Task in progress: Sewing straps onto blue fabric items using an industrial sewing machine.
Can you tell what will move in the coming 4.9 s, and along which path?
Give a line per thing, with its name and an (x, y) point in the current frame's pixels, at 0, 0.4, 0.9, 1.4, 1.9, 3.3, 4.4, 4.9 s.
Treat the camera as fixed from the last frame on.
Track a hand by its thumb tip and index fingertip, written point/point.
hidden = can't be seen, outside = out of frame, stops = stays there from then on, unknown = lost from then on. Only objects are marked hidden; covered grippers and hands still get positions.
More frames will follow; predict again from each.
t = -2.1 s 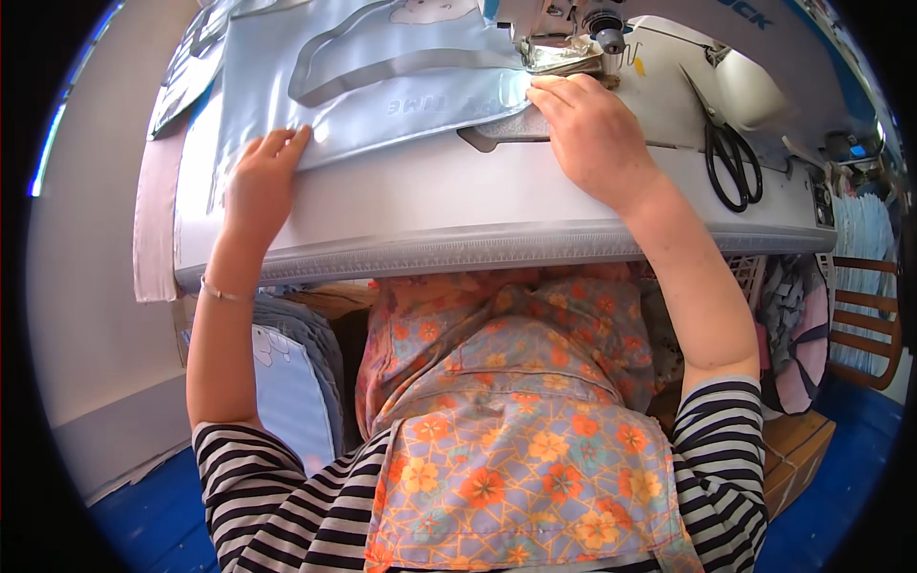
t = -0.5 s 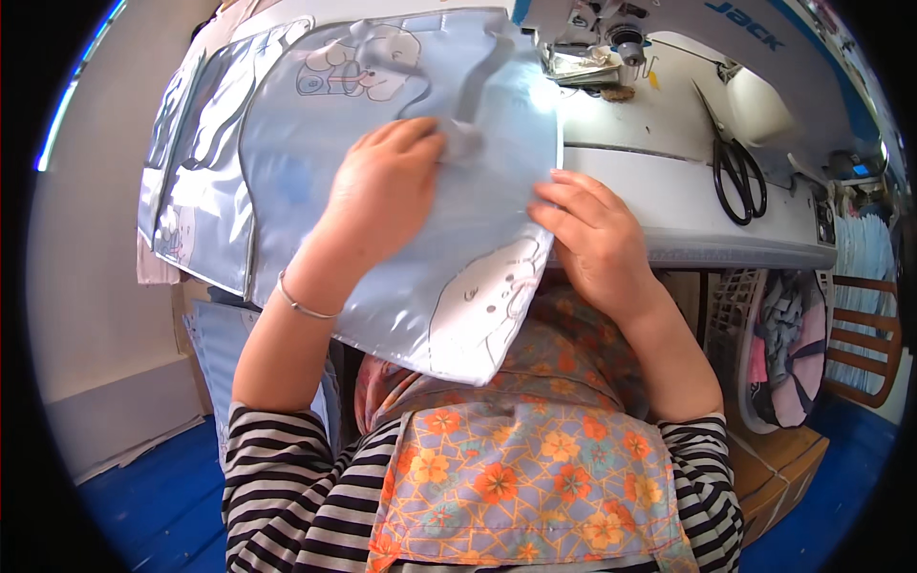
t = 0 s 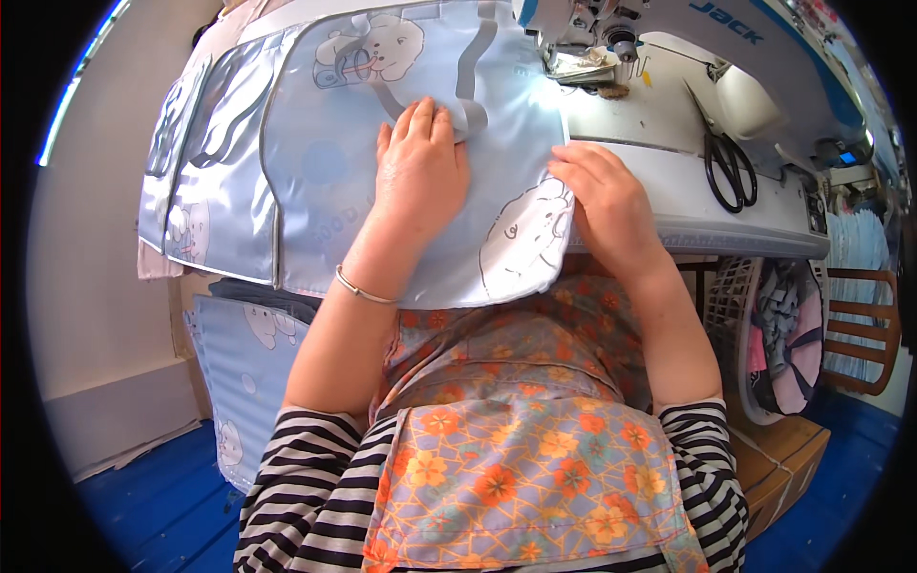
light blue cartoon-print fabric panel: (413, 160) (419, 149) (386, 128) (379, 124) (400, 80) (381, 34) hidden hidden
light blue puppy-print fabric panel: (246, 380) (246, 380) (246, 380) (258, 400) (354, 322) (433, 229) (391, 133) (377, 126)
gray webbing strap: (451, 126) (422, 118) (428, 67) hidden hidden hidden hidden hidden
left hand: (455, 146)/(442, 111) (412, 130)/(398, 103) (274, 318)/(277, 288) (306, 351)/(304, 337) (422, 186)/(415, 178) (494, 229)/(497, 184) (373, 186)/(398, 146) (395, 185)/(410, 154)
right hand: (571, 189)/(556, 171) (575, 251)/(549, 231) (578, 179)/(540, 157) (566, 143)/(545, 130) (554, 142)/(536, 119) (577, 239)/(555, 216) (557, 174)/(538, 156) (542, 137)/(527, 110)

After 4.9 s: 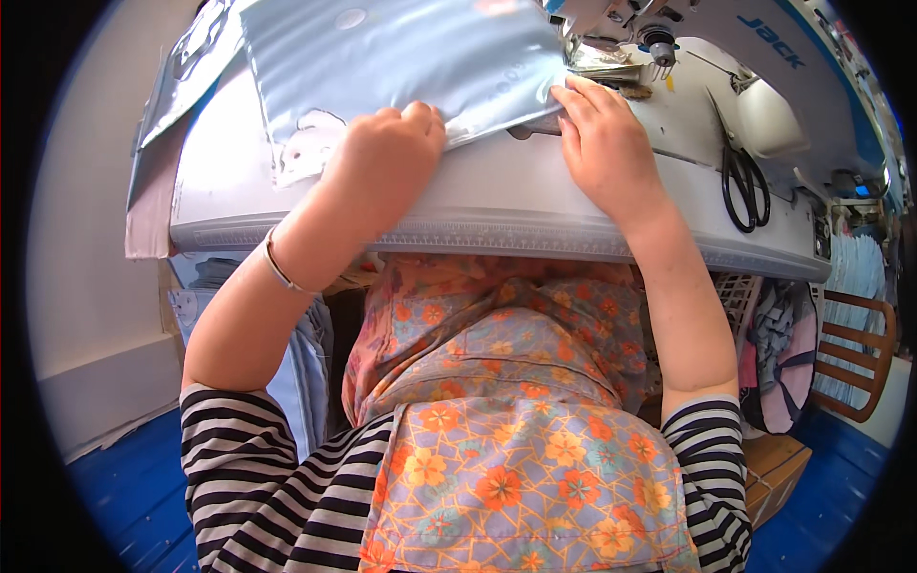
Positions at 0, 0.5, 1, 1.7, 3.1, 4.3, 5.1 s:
light blue puppy-print fabric panel: (401, 72) (402, 148) (433, 121) (416, 133) (396, 144) (407, 118) (413, 73)
gray webbing strap: hidden hidden hidden (839, 361) (364, 81) (365, 56) (388, 89)
left hand: (404, 151)/(425, 119) (566, 176)/(548, 159) (505, 133)/(521, 101) (496, 134)/(517, 110) (509, 101)/(529, 71) (503, 74)/(515, 41) (397, 103)/(415, 65)
right hand: (568, 120)/(556, 90) (585, 134)/(569, 110) (786, 301)/(786, 298) (862, 350)/(865, 339) (568, 85)/(574, 93) (591, 119)/(571, 98) (589, 135)/(571, 112)

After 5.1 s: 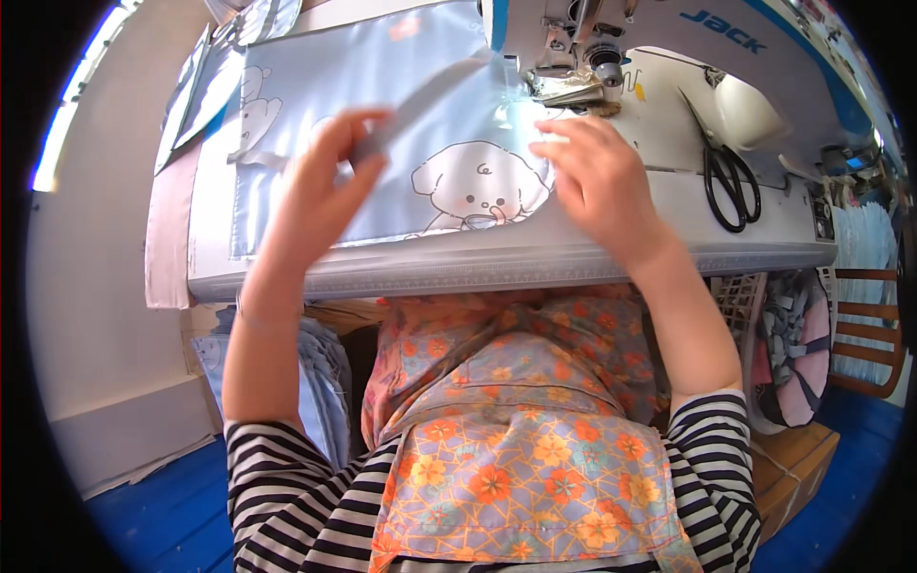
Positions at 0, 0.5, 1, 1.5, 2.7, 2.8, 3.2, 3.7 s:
light blue puppy-print fabric panel: (384, 129) (380, 137) (380, 137) (377, 145) (373, 124) (378, 121) (378, 110) (362, 158)
gray webbing strap: (365, 146) (392, 211) (293, 179) (317, 170) (307, 122) (315, 112) stops
left hand: (373, 162)/(383, 124) (388, 225)/(411, 184) (282, 190)/(288, 134) (517, 181)/(535, 148) (497, 143)/(510, 105) (490, 155)/(505, 115) (282, 202)/(302, 170) (335, 299)/(346, 263)
right hand: (562, 161)/(540, 142) (502, 324)/(473, 264) (580, 240)/(562, 237) (547, 126)/(551, 131) (561, 139)/(537, 119) stops

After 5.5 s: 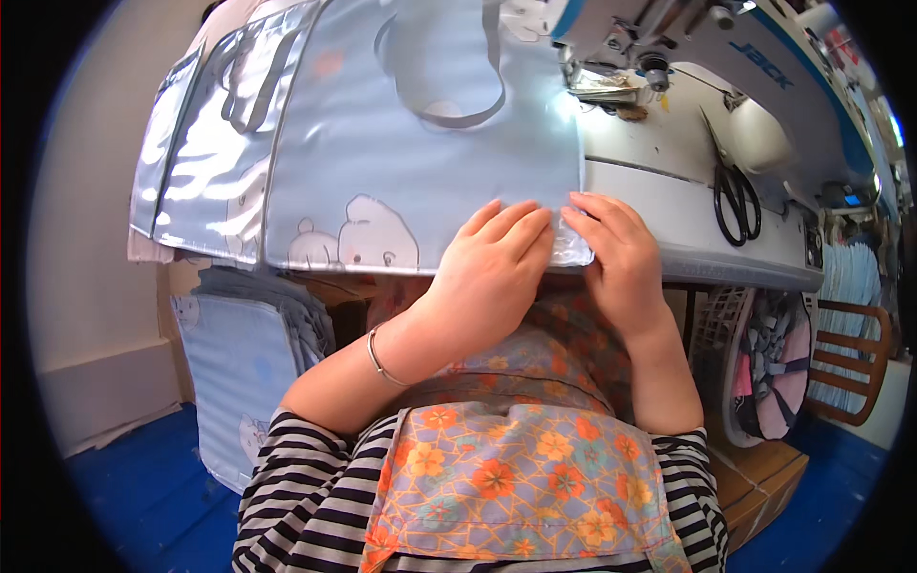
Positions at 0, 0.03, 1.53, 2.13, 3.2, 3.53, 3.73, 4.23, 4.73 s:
light blue puppy-print fabric panel: (427, 136) (425, 134) (416, 91) (424, 69) (429, 36) (429, 36) (429, 36) (429, 36) hidden
light blue fabric panel with puppy and cup print: (236, 380) (236, 380) (236, 380) (262, 402) (409, 253) (425, 255) (427, 242) (444, 231) (433, 196)
left hand: (523, 265)/(546, 230) (525, 262)/(547, 226) (269, 331)/(272, 324) (277, 345)/(280, 337) (539, 124)/(542, 114) (553, 135)/(559, 108) (555, 127)/(557, 99) (512, 193)/(522, 152) (415, 328)/(436, 255)
right hand: (595, 244)/(569, 212) (597, 245)/(570, 212) (583, 142)/(569, 129) (576, 137)/(563, 121) (535, 254)/(512, 235) (557, 249)/(535, 226) (568, 232)/(546, 209) (577, 247)/(560, 219) (583, 246)/(563, 215)

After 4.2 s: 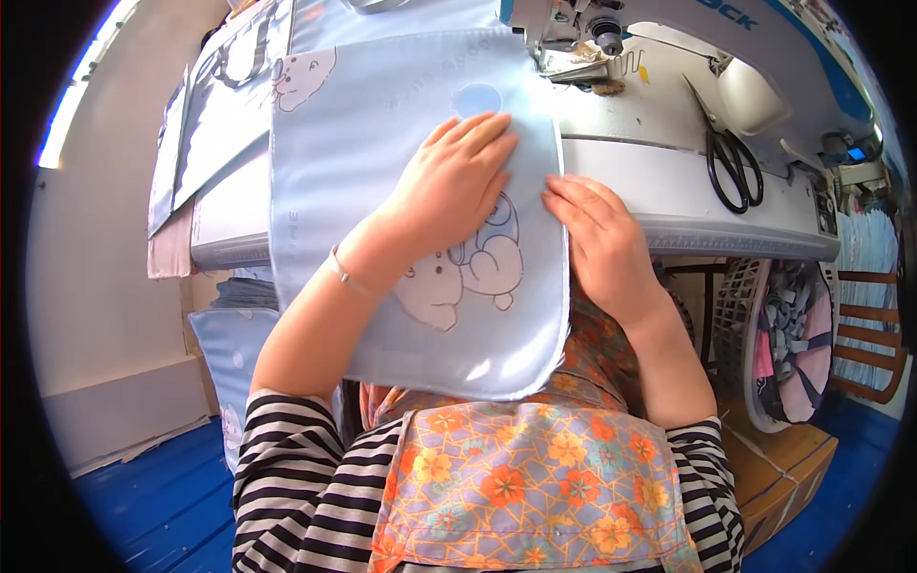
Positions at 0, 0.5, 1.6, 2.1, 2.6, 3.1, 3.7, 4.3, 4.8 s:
light blue fabric panel with puppy and cup print: (418, 208) (405, 167) (403, 91) (365, 137) (382, 161) (400, 165) (418, 157) (417, 159) (411, 168)
gray webbing strap: hidden hidden hidden hidden hidden hidden (777, 300) (804, 312) (709, 218)
left hand: (502, 176)/(508, 136) (415, 315)/(430, 241) (335, 151)/(355, 119) (413, 252)/(419, 226) (521, 190)/(524, 140) (518, 188)/(524, 138) (477, 163)/(497, 126) (478, 165)/(495, 129) (679, 318)/(705, 259)
right hand: (571, 225)/(550, 196) (577, 222)/(552, 192) (533, 144)/(528, 112) (539, 136)/(529, 102) (570, 168)/(545, 135) (768, 340)/(769, 336) (777, 302)/(781, 303) (828, 310)/(827, 312) (688, 327)/(684, 302)

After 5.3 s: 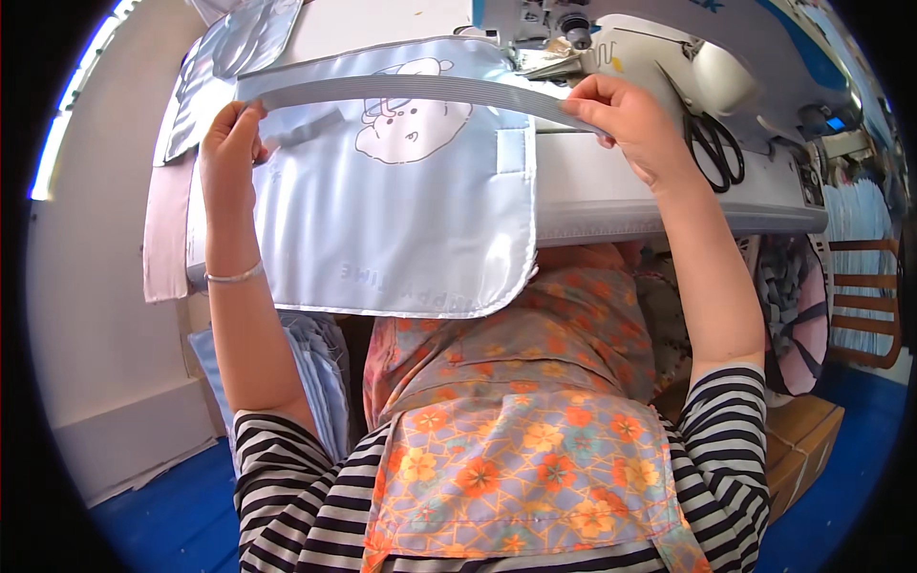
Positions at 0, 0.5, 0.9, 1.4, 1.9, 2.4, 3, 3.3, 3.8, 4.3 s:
light blue fabric panel with puppy and cup print: (394, 186) (374, 177) (372, 178) (373, 177) (392, 153) (371, 136) stops
gray webbing strap: (358, 89) (331, 53) (338, 57) (333, 63) (328, 68) (396, 174) (461, 239) (495, 294) (393, 196) (340, 126)
left hand: (258, 104)/(265, 114) (515, 119)/(519, 96) (510, 122)/(511, 93) (507, 113)/(505, 83) (385, 66)/(391, 50) (385, 190)/(403, 159) (492, 290)/(500, 263) (480, 252)/(523, 218) (388, 197)/(390, 191) (332, 130)/(333, 108)
right hand: (567, 106)/(561, 106) (519, 81)/(514, 73) (549, 101)/(530, 84) (550, 102)/(525, 85) (544, 119)/(524, 102) (526, 159)/(499, 140) (502, 198)/(510, 135) (502, 232)/(489, 207) (607, 247)/(602, 235) (534, 123)/(537, 128)

